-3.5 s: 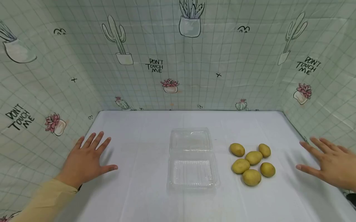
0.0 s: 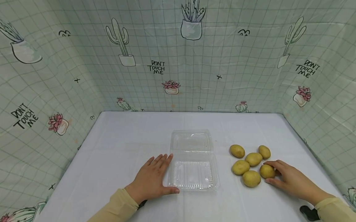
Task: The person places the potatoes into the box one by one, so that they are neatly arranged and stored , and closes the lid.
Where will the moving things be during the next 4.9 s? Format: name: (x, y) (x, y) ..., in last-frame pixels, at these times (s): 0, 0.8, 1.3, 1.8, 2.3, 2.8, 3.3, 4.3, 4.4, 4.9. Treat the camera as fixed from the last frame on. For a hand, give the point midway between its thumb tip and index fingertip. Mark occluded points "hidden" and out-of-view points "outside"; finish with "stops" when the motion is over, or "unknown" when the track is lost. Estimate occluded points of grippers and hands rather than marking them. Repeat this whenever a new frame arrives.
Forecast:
small round yellow potato: (267, 171) (263, 156) (217, 155) (191, 164) (188, 165) (184, 167) (184, 166) (181, 166) stops
right hand: (264, 171) (260, 157) (215, 156) (189, 164) (187, 166) (185, 167) (186, 167) (185, 166) stops

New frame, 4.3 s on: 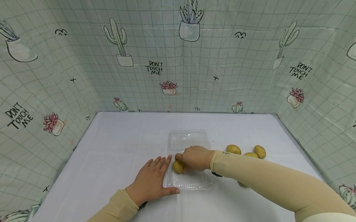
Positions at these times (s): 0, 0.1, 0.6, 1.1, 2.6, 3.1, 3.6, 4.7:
right hand: (182, 166) (182, 166) (181, 165) (181, 164) (242, 140) (259, 147) (258, 152) (256, 152)

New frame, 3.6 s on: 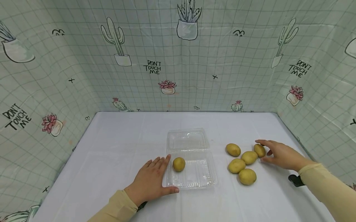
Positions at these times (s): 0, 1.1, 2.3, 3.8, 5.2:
small oval yellow potato: (260, 150) (259, 150) (257, 143) (215, 146) (194, 164)
right hand: (258, 150) (256, 151) (255, 144) (214, 147) (193, 165)

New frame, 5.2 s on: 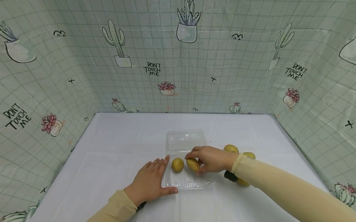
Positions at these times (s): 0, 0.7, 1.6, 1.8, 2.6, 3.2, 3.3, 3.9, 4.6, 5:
right hand: (192, 166) (192, 169) (191, 167) (190, 166) (191, 166) (204, 151) (215, 146) (241, 146) (246, 155) (244, 155)

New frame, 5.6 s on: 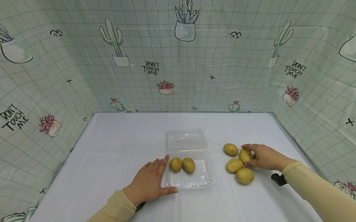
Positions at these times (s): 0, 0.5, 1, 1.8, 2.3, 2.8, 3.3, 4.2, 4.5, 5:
large oval yellow potato: (246, 157) (246, 157) (246, 153) (234, 148) (221, 151) (208, 155) (204, 159) (202, 162) (201, 164) (199, 161)
right hand: (242, 155) (242, 156) (244, 152) (230, 148) (217, 151) (206, 157) (201, 161) (200, 166) (199, 166) (199, 161)

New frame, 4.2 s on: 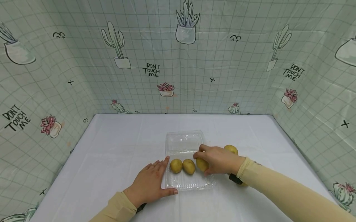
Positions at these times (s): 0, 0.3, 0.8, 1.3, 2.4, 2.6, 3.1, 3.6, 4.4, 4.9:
right hand: (200, 167) (199, 167) (199, 162) (200, 161) (218, 147) (224, 146) (231, 146) (230, 148) (228, 150) (227, 151)

